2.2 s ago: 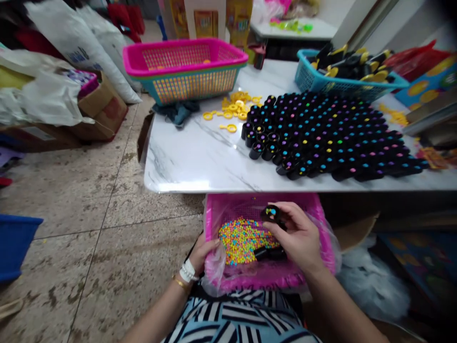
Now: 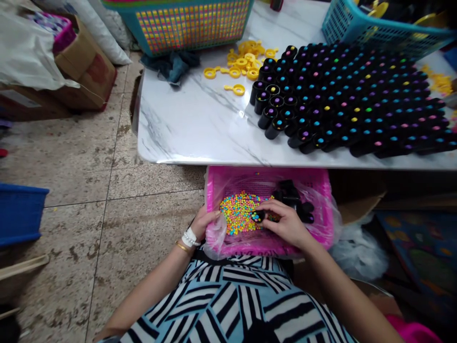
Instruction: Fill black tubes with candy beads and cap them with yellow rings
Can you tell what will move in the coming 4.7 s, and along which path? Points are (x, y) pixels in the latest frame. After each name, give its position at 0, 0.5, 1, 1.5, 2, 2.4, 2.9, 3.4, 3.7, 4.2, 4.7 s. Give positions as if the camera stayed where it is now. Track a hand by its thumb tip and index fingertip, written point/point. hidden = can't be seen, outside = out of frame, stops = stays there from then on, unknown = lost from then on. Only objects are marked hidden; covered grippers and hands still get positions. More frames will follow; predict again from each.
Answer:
black tube with blue tip: (260, 216) (283, 162) (285, 139) stops
black tube with purple tip: hidden hidden hidden hidden (252, 218) (241, 209) (245, 221) (257, 214) (286, 158) (271, 137) (271, 137)
right hand: (262, 219)/(256, 210) (275, 169)/(284, 160) (273, 159)/(270, 149) (265, 205)/(260, 200) (255, 226)/(257, 221) (250, 219)/(237, 214) (244, 227)/(240, 218) (256, 221)/(253, 209) (279, 168)/(287, 159) (263, 202)/(261, 198) (248, 217)/(258, 207)

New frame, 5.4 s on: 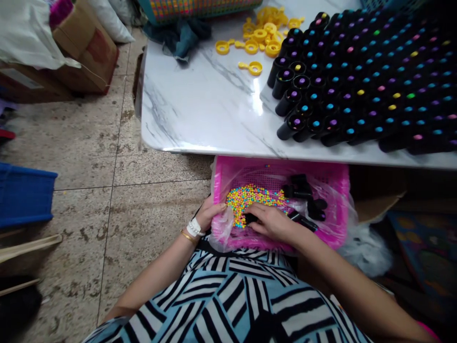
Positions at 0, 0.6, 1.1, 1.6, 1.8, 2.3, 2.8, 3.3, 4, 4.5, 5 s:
pink plastic-lined basket of candy beads: (280, 202) (279, 208) (279, 211) (276, 205) (277, 206) (279, 204) (281, 201) (279, 206) (318, 225) stops
black tube with yellow tip: (251, 218) (278, 198) (275, 129) stops
black tube with blue tip: hidden hidden hidden (291, 217) (285, 217) (257, 206) (257, 206) (264, 219) (244, 165) (257, 111) (275, 90)
left hand: (225, 207)/(231, 193) (225, 206)/(230, 196) (224, 205)/(230, 193) (226, 207)/(230, 196) (225, 206)/(229, 197) (226, 206)/(230, 195) (225, 207)/(231, 192) (227, 203)/(225, 192) (253, 172)/(256, 148) (258, 134)/(257, 92) (271, 99)/(266, 70)
right hand: (253, 224)/(243, 216) (278, 204)/(280, 191) (276, 155)/(275, 158) (298, 222)/(289, 216) (290, 217)/(282, 213) (261, 214)/(251, 207) (260, 212)/(255, 210) (264, 226)/(258, 213) (259, 190)/(261, 159) (276, 155)/(264, 140) (276, 154)/(260, 149)

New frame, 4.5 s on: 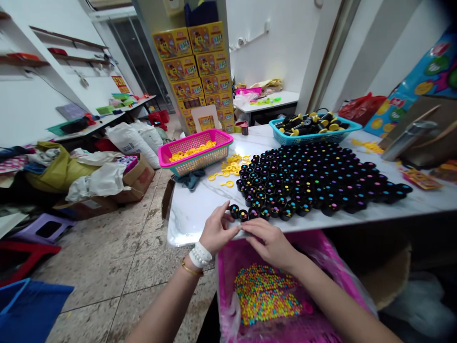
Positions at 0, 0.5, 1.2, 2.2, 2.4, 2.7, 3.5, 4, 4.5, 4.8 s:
pink plastic-lined basket of candy beads: (286, 293) (286, 293) (286, 293) (289, 282) (286, 281) stops
black tube with blue tip: (234, 212) (242, 198) stops
black tube with purple tip: hidden hidden hidden (257, 290) (260, 303) (263, 300) (248, 290) (240, 277) (252, 300) (251, 302)
black tube with purple tip: hidden hidden hidden hidden hidden hidden (289, 280) (272, 295) (275, 295) (279, 301)
left hand: (238, 224)/(232, 201) (240, 204)/(236, 189) (226, 250)/(226, 236) (235, 304)/(236, 304) (234, 303)/(233, 290) (253, 313)/(241, 277) (259, 303)/(249, 268) (247, 294)/(238, 265) (259, 317)/(259, 293) (255, 314)/(259, 294)
right hand: (251, 237)/(239, 230) (252, 236)/(240, 235) (315, 283)/(305, 280) (261, 298)/(254, 294) (263, 310)/(253, 301) (268, 313)/(260, 294) (288, 285)/(284, 277) (279, 301)/(262, 284) (278, 301)/(265, 285) (279, 305)/(266, 288)

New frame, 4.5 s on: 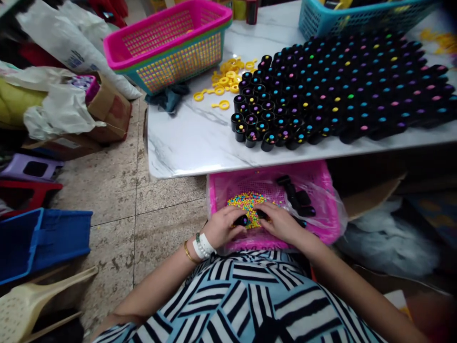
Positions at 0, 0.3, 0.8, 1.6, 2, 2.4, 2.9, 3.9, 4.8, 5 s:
black tube with purple tip: (241, 220) (240, 221) (239, 222) (216, 186) (225, 197) (229, 207) (236, 210) (223, 115) (219, 119) (227, 115)
black tube with purple tip: (262, 214) (264, 219) (264, 218) (260, 205) (265, 209) hidden hidden (274, 218) (256, 213) (250, 215)
left hand: (246, 231)/(248, 215) (243, 228)/(247, 215) (242, 229)/(246, 219) (226, 195)/(221, 180) (233, 205)/(229, 189) (236, 215)/(234, 201) (241, 216)/(241, 203) (227, 124)/(225, 114) (222, 131)/(227, 107) (229, 126)/(231, 108)
right hand: (264, 218)/(253, 209) (264, 221)/(254, 210) (265, 223)/(256, 213) (258, 212)/(254, 200) (267, 221)/(254, 216) (249, 214)/(246, 212) (247, 218)/(240, 212) (277, 221)/(269, 214) (257, 213)/(251, 210) (250, 219)/(241, 214)

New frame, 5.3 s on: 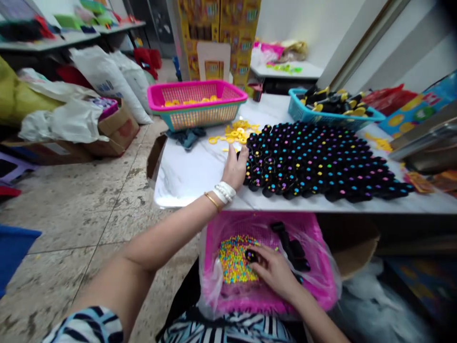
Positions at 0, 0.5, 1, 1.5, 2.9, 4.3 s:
pink plastic-lined basket of candy beads: (266, 263) (266, 263) (266, 263) (267, 258) (265, 255) (266, 250)
black tube with purple tip: (252, 256) (257, 252) (249, 271) (263, 237) (250, 190) (250, 190)
left hand: (244, 147)/(236, 141) (246, 136)/(240, 135) (225, 230)/(222, 207) (220, 257)/(219, 261) (223, 260)/(223, 248) (222, 266)/(227, 255)
right hand: (253, 263)/(246, 249) (260, 259)/(252, 248) (251, 274)/(242, 268) (261, 243)/(261, 230) (292, 242)/(288, 236) (242, 268)/(235, 260)

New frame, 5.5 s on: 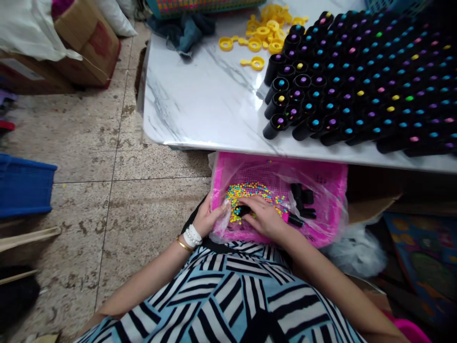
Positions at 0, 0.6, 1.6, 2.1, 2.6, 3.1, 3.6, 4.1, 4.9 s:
black tube with blue tip: (244, 211) (250, 213) (259, 122) stops
black tube with purple tip: hidden hidden (246, 204) (262, 212) (257, 195) (237, 112) (263, 103) stops
black tube with blue tip: hidden hidden hidden hidden (299, 200) (273, 192) (252, 204) (256, 213) (258, 199)
black tube: hidden hidden hidden hidden hidden hidden hidden (307, 194) (294, 192)
left hand: (226, 206)/(224, 190) (251, 222)/(251, 202) (259, 130)/(267, 104) (256, 217)/(258, 193) (253, 205)/(258, 186) (240, 125)/(234, 112) (245, 120)/(255, 94) (255, 167)/(251, 130) (259, 206)/(264, 193)
right hand: (245, 215)/(237, 201) (257, 217)/(254, 204) (251, 209)/(242, 202) (263, 216)/(262, 204) (291, 200)/(291, 195) (278, 192)/(276, 191) (258, 205)/(251, 197) (254, 218)/(249, 206) (290, 200)/(290, 196)

